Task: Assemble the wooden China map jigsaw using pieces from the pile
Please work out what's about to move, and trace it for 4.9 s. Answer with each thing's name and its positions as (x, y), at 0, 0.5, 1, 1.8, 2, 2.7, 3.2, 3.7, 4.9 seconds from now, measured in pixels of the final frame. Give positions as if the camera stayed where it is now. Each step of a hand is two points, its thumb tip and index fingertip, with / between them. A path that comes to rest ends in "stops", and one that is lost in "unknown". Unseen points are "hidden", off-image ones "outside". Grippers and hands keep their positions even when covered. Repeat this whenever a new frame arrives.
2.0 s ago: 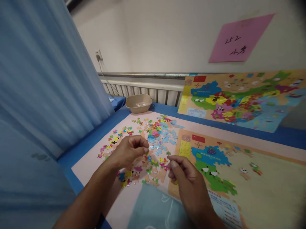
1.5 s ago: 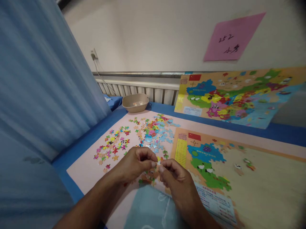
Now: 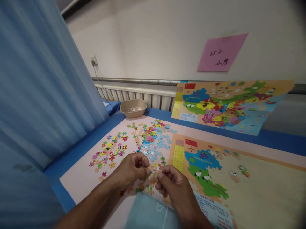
right hand: (157, 171)/(158, 175) (157, 171)/(157, 176) (156, 170)/(157, 176) (156, 170)/(157, 177) (155, 169)/(157, 177) (154, 176)/(155, 177) stops

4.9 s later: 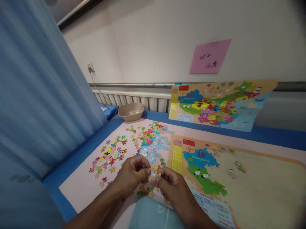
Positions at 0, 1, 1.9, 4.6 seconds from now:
left hand: (151, 170)/(148, 170) (153, 171)/(149, 171) (157, 176)/(152, 166) unknown
right hand: (155, 176)/(157, 181) (156, 175)/(157, 180) (159, 165)/(159, 177) unknown

